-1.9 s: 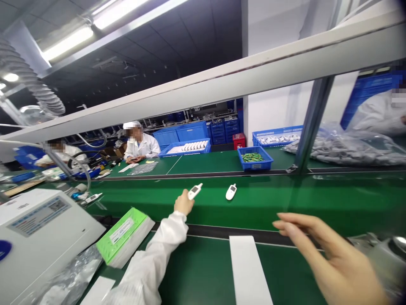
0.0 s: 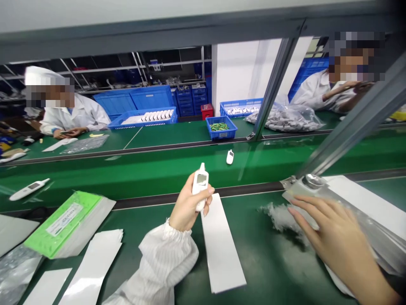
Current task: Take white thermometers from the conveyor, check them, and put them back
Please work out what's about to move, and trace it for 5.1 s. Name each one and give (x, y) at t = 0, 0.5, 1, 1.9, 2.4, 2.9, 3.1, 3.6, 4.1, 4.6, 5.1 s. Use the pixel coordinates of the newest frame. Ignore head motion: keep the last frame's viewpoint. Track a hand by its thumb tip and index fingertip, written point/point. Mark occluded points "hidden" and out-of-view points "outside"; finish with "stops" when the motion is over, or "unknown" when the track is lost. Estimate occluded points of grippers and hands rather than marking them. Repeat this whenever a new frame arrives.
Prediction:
white thermometer: (200, 186) (201, 208) (201, 206) (200, 205) (219, 210) (222, 209) (222, 210) (220, 209) (223, 212) (224, 211) (228, 214)
left hand: (217, 188)/(207, 172) (216, 209)/(201, 197) (216, 207)/(202, 196) (216, 205)/(205, 195) (242, 221)/(225, 188) (244, 224)/(225, 187) (244, 222)/(225, 187) (241, 222)/(224, 189) (244, 224)/(227, 191) (243, 223)/(227, 191) (233, 212)/(230, 189)
right hand: (292, 216)/(291, 207) (226, 218)/(223, 218) (224, 216)/(223, 220) (218, 221)/(220, 226) (224, 205)/(224, 212) (226, 202)/(227, 210) (225, 203)/(226, 209) (223, 210)/(226, 217) (226, 205)/(227, 212) (224, 204)/(226, 211) (232, 195)/(237, 195)

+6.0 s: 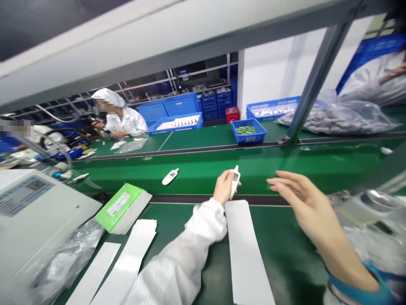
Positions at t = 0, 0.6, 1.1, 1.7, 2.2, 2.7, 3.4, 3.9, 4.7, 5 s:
white thermometer: (234, 181) (265, 162) stops
white thermometer: (170, 177) (193, 176) (238, 174) (307, 183) (310, 182) (255, 183) (231, 200) (232, 197) (234, 196) (246, 211)
left hand: (232, 170)/(237, 173) (190, 166)/(185, 164) (244, 179)/(232, 163) (277, 201)/(251, 171) (279, 202)/(254, 169) (253, 197)/(239, 166) (242, 207)/(231, 195) (242, 207)/(231, 195) (245, 205)/(234, 189) (267, 227)/(249, 193)
right hand: (275, 182)/(275, 175) (299, 185)/(293, 177) (268, 188)/(264, 183) (277, 190)/(276, 196) (269, 203)/(270, 212) (358, 228)/(360, 233) (248, 213)/(245, 212) (248, 210)/(246, 214) (240, 218)/(243, 226) (247, 210)/(250, 216)

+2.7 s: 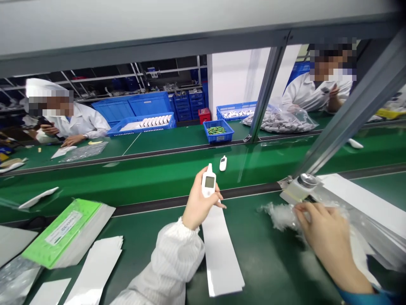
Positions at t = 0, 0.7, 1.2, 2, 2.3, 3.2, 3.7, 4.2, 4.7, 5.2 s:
white thermometer: (209, 183) (199, 201) (200, 199) (198, 199) (211, 211) (214, 215) (215, 216) (218, 216) (216, 206) (176, 162)
left hand: (222, 195)/(209, 167) (214, 206)/(204, 196) (214, 206)/(204, 196) (215, 204)/(205, 190) (232, 221)/(218, 192) (234, 224)/(217, 193) (232, 223)/(217, 193) (224, 214)/(221, 194) (213, 190)/(221, 189) (182, 163)/(177, 162)
right hand: (298, 207)/(300, 211) (220, 211)/(218, 211) (220, 208)/(219, 211) (210, 217)/(214, 224) (215, 209)/(218, 214) (216, 207)/(221, 213) (216, 208)/(221, 212) (214, 207)/(214, 191) (230, 186)/(223, 187) (258, 191)/(255, 191)

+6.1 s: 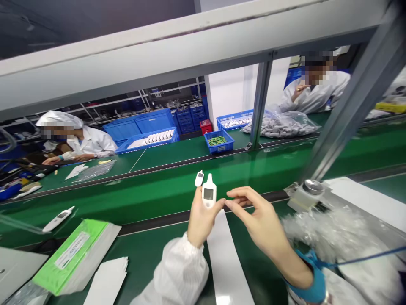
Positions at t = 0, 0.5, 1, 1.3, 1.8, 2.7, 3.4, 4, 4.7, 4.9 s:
white thermometer: (209, 194) (226, 201) (216, 191) (196, 195) (192, 210) (186, 212) (186, 213) (163, 214) (190, 221) (192, 221)
left hand: (224, 196)/(212, 195) (237, 208)/(224, 199) (230, 203)/(216, 183) (223, 203)/(208, 181) (215, 214)/(202, 202) (213, 214)/(202, 204) (214, 214)/(202, 204) (215, 215)/(203, 199) (229, 232)/(216, 207) (228, 234)/(216, 207)
right hand: (228, 200)/(228, 198) (234, 198)/(234, 204) (226, 233)/(226, 243) (300, 213)/(301, 216) (227, 224)/(225, 226) (219, 223)/(217, 227) (220, 228)/(219, 231) (209, 226)/(210, 231) (214, 218)/(215, 223) (213, 218)/(215, 222)

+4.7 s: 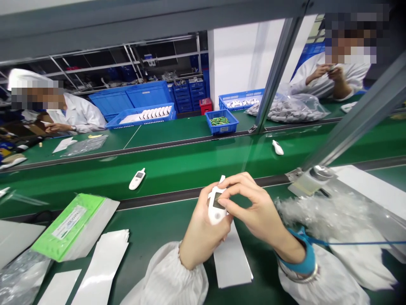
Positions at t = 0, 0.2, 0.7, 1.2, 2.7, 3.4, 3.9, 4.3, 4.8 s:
white thermometer: hidden hidden hidden (229, 212) (176, 155) (202, 156) stops
white thermometer: (137, 179) (137, 179) (137, 179) (137, 179) (137, 179) (218, 166) (251, 184) (252, 191) (221, 169)
left hand: (236, 213)/(221, 187) (236, 214)/(222, 188) (236, 214)/(223, 189) (228, 205)/(226, 187) (176, 153)/(173, 153) (212, 169)/(210, 171) (237, 195)/(230, 194) (252, 213)/(239, 173) (236, 180)/(216, 152)
right hand: (221, 199)/(224, 204) (221, 198)/(224, 203) (221, 201)/(223, 205) (228, 193)/(232, 187) (275, 166)/(268, 155) (264, 170)/(256, 168) (247, 177)/(244, 176) (244, 181)/(242, 186) (339, 230)/(329, 235)

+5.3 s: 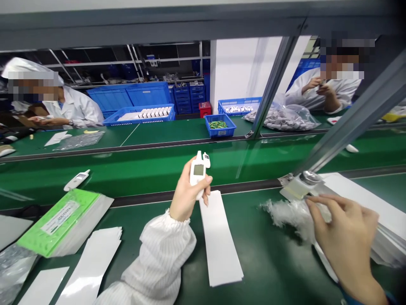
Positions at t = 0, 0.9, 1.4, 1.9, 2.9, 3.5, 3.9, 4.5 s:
white thermometer: (198, 173) (202, 196) (202, 197) (202, 196) (202, 196) (209, 198) (218, 212) (220, 215)
left hand: (214, 177)/(199, 157) (212, 200)/(203, 186) (212, 200)/(203, 186) (212, 201)/(203, 186) (210, 200)/(203, 186) (222, 205)/(210, 184) (238, 223)/(221, 190) (240, 225)/(223, 191)
right hand: (309, 204)/(309, 205) (216, 215)/(215, 219) (216, 215)/(216, 218) (214, 219)/(212, 219) (217, 219)/(216, 223) (212, 214)/(215, 219) (222, 207)/(224, 212) (225, 205)/(227, 212)

